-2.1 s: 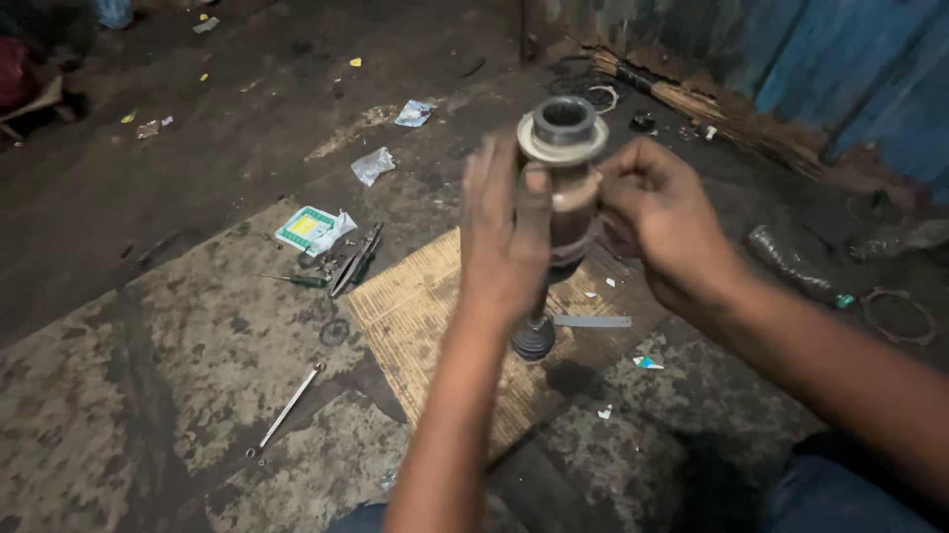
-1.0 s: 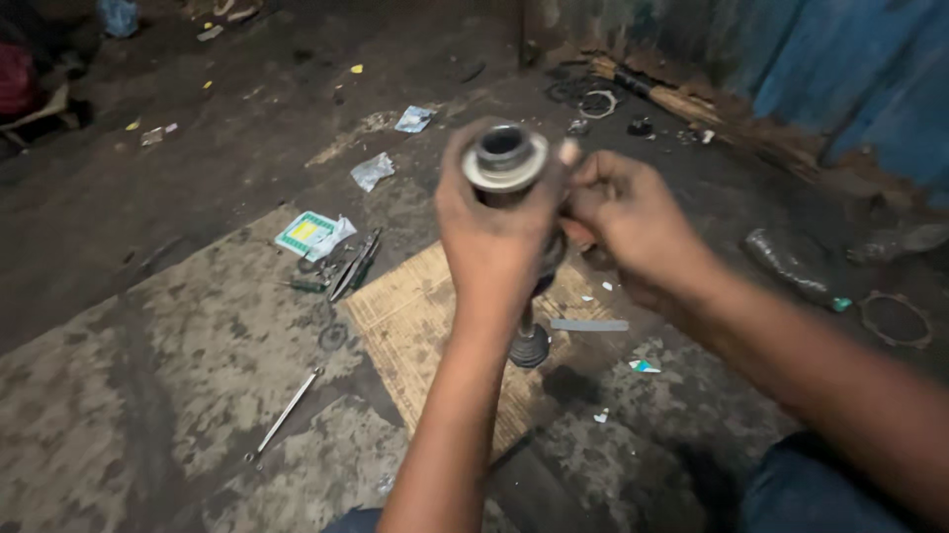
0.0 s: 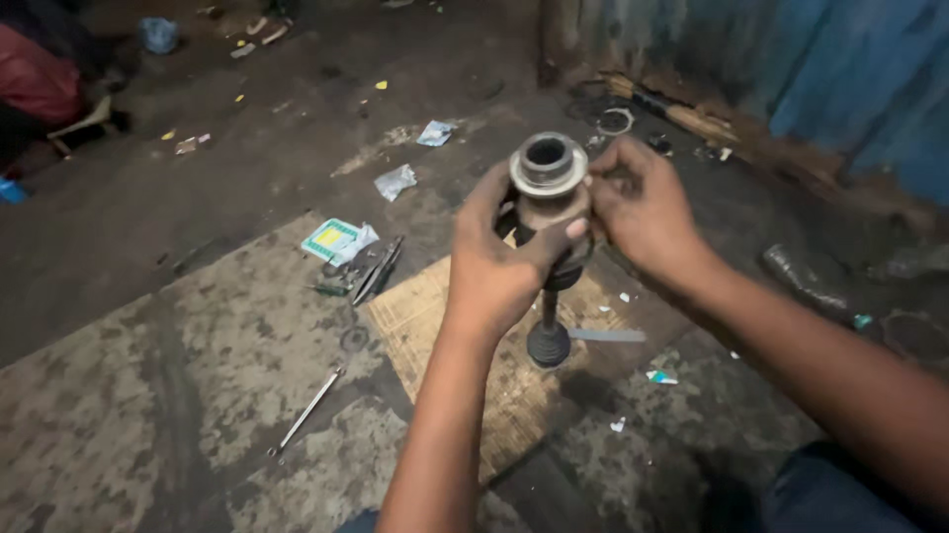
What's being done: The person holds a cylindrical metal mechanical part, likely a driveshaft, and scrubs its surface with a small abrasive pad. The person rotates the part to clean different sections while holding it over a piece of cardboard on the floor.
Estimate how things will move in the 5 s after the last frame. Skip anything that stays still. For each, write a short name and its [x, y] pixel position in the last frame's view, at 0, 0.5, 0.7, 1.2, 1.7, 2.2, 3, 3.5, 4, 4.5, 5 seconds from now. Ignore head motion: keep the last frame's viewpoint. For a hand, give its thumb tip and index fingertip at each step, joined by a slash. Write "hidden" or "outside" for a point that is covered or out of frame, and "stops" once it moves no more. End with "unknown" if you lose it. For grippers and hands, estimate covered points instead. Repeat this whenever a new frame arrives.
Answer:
metal driveshaft with rubber boots: [555, 237] [535, 238] [555, 235] [543, 235] [560, 240] [553, 231] [552, 223] [552, 226] [549, 221] [551, 216] [547, 211]
reddish-brown abrasive pad: [580, 215] [576, 225] [585, 232] [610, 253] [621, 219] [607, 248] hidden hidden hidden [611, 226] [604, 220]
left hand: [582, 219]/[538, 157] [559, 207]/[516, 155] [587, 228]/[540, 167] [570, 205]/[521, 152] [565, 213]/[564, 163] [599, 183]/[562, 162] [589, 175]/[551, 149] [587, 174]/[547, 143] [586, 171]/[542, 128] [589, 172]/[551, 147] [589, 152]/[537, 127]
right hand: [590, 182]/[591, 176] [569, 193]/[581, 196] [577, 186]/[582, 170] [589, 222]/[606, 231] [617, 190]/[606, 190] [594, 200]/[601, 209] [589, 187]/[596, 195] [585, 182]/[592, 194] [586, 177]/[591, 185] [606, 182]/[616, 202] [608, 184]/[621, 197]

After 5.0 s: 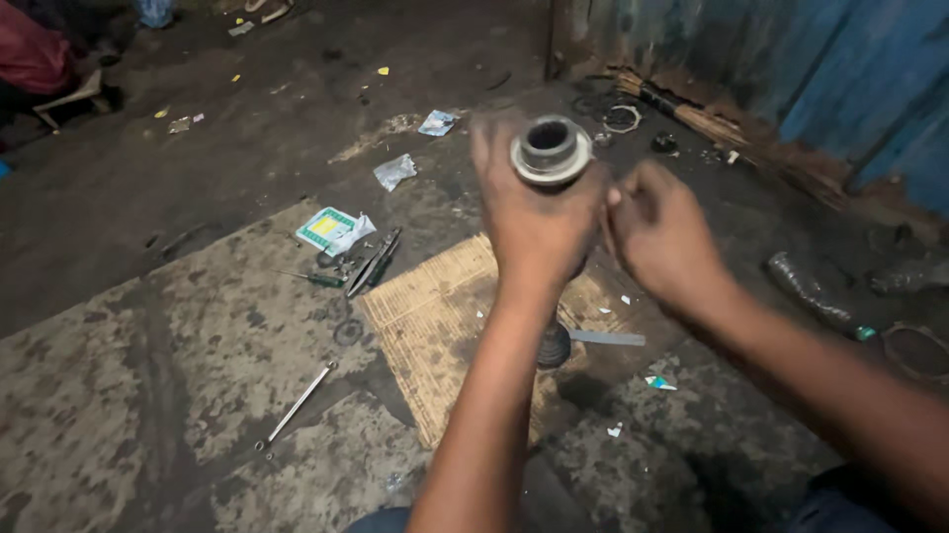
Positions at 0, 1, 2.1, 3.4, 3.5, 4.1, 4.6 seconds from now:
metal driveshaft with rubber boots: [553, 219] [538, 240] [542, 242] [510, 242] [525, 239] [550, 240] [549, 237]
reddish-brown abrasive pad: [609, 230] [625, 213] [591, 246] [561, 258] [563, 246] [590, 223] [582, 226]
left hand: [601, 160]/[548, 129] [565, 190]/[546, 166] [567, 196]/[548, 170] [510, 197]/[489, 185] [531, 187]/[507, 178] [561, 191]/[526, 126] [585, 186]/[558, 151]
right hand: [616, 193]/[629, 207] [631, 180]/[624, 193] [588, 209]/[595, 224] [559, 235]/[557, 228] [561, 223]/[560, 222] [591, 196]/[594, 205] [587, 193]/[600, 199]

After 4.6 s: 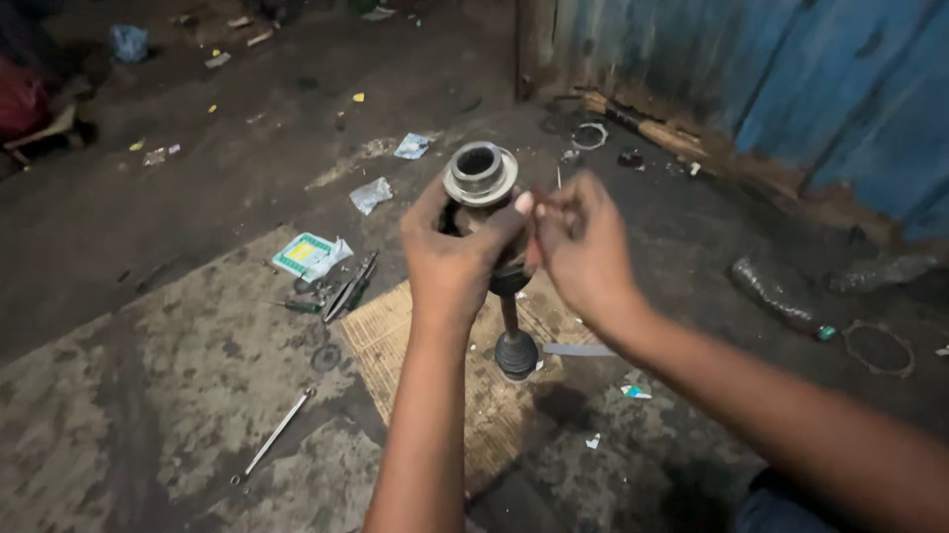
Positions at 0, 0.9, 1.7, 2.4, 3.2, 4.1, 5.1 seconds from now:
metal driveshaft with rubber boots: [498, 249] [486, 248] [504, 244] [498, 226] [482, 240] [500, 239] [510, 234]
reddish-brown abrasive pad: [535, 237] [539, 265] [549, 200] [545, 184] [573, 245] [569, 247] [570, 204]
left hand: [527, 200]/[502, 168] [492, 189]/[465, 171] [527, 236]/[500, 175] [541, 202]/[472, 173] [522, 210]/[461, 160] [506, 237]/[489, 180] [551, 245]/[501, 174]
right hand: [538, 206]/[550, 211] [529, 238]/[533, 246] [547, 207]/[564, 213] [549, 216]/[553, 210] [574, 224]/[574, 228] [568, 224]/[571, 229] [588, 213]/[581, 187]

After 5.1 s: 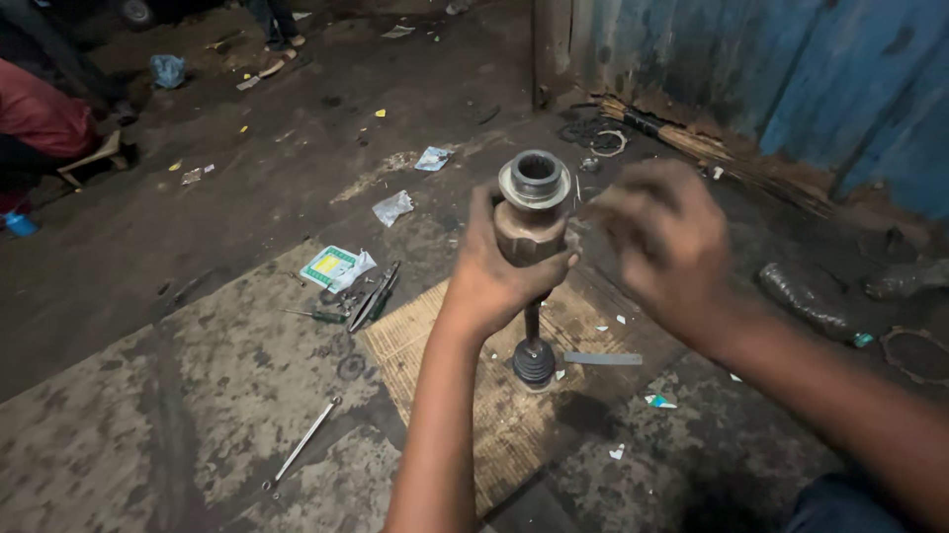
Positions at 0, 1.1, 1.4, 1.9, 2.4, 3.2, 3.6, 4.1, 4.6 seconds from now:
metal driveshaft with rubber boots: [531, 247] [520, 252] [525, 243] [522, 246] [515, 241] [524, 255] [506, 250] [516, 255] [511, 260]
reddish-brown abrasive pad: [592, 216] [627, 181] [618, 185] [598, 193] [551, 216] [616, 198] [609, 218] [637, 193] [556, 227]
left hand: [573, 258]/[520, 186] [567, 252]/[526, 196] [566, 249]/[526, 193] [565, 243]/[515, 181] [552, 230]/[515, 189] [569, 255]/[500, 209] [544, 267]/[476, 196] [559, 266]/[506, 215] [551, 264]/[490, 217]
right hand: [611, 225]/[603, 199] [636, 196]/[633, 174] [609, 204]/[597, 187] [619, 209]/[621, 187] [573, 252]/[549, 244] [632, 199]/[617, 184] [607, 221]/[595, 194] [669, 195]/[652, 170] [586, 269]/[583, 254]

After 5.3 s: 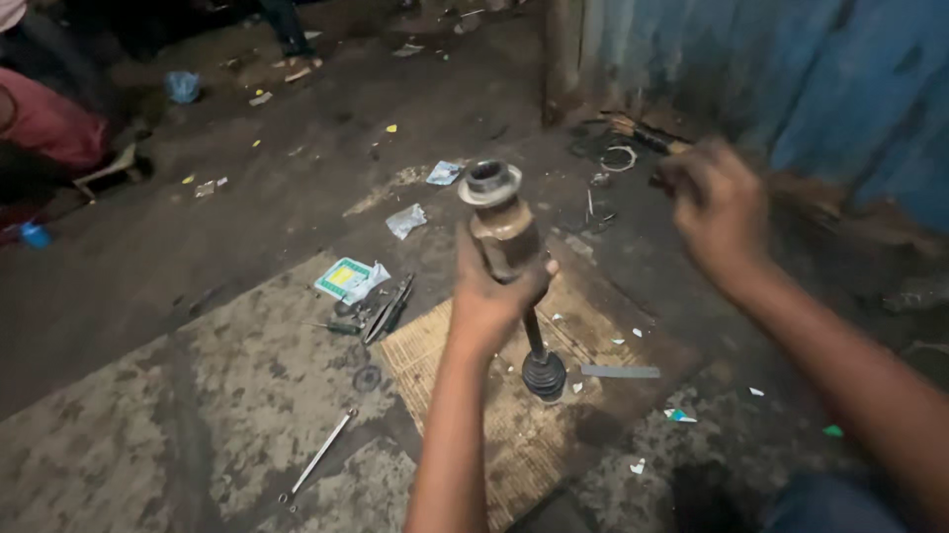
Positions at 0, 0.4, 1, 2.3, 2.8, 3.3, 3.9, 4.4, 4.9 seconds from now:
metal driveshaft with rubber boots: [510, 255] [521, 260] [512, 278] [506, 284] [509, 288] [489, 267] [522, 249] [529, 262] [531, 272]
reddish-brown abrasive pad: [663, 181] [564, 240] hidden hidden hidden hidden hidden hidden [583, 256]
left hand: [547, 265]/[494, 213] [496, 238]/[492, 206] [449, 230]/[492, 220] [437, 230]/[495, 227] [436, 237]/[486, 229] [420, 253]/[453, 231] [551, 261]/[512, 223] [572, 283]/[517, 228] [532, 327]/[543, 256]
right hand: [675, 176]/[668, 167] [588, 251]/[574, 229] [563, 281]/[549, 276] [558, 309]/[558, 318] [587, 285]/[575, 274] [554, 302]/[536, 298] [574, 283]/[560, 259] [592, 241]/[571, 226] [609, 262]/[594, 244]

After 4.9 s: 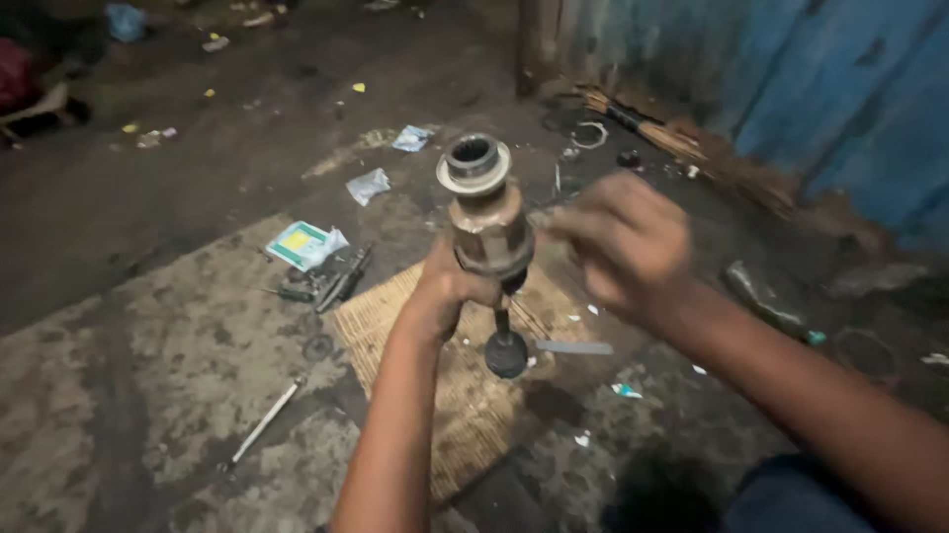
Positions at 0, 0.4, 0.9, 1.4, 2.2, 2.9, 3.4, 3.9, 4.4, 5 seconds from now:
metal driveshaft with rubber boots: [492, 244] [486, 238] [486, 238] [490, 242] [502, 237] [493, 237] [488, 274] [473, 235] [481, 231] [489, 239]
reddish-brown abrasive pad: [546, 230] [544, 223] [516, 254] [596, 182] [530, 230] [554, 224] [568, 221] [532, 238] [518, 247] [538, 224]
left hand: [490, 303]/[506, 228] [472, 296]/[491, 212] [478, 289]/[499, 224] [506, 288]/[511, 222] [533, 263]/[497, 196] [524, 279]/[512, 211] [514, 305]/[513, 233] [493, 285]/[491, 205] [499, 283]/[509, 219] [509, 286]/[504, 211]
right hand: [572, 237]/[557, 216] [564, 239]/[560, 224] [541, 276]/[525, 258] [600, 189]/[591, 178] [557, 256]/[534, 216] [592, 211]/[569, 188] [577, 222]/[569, 192] [571, 247]/[563, 236] [524, 255]/[517, 234] [550, 228]/[539, 218]

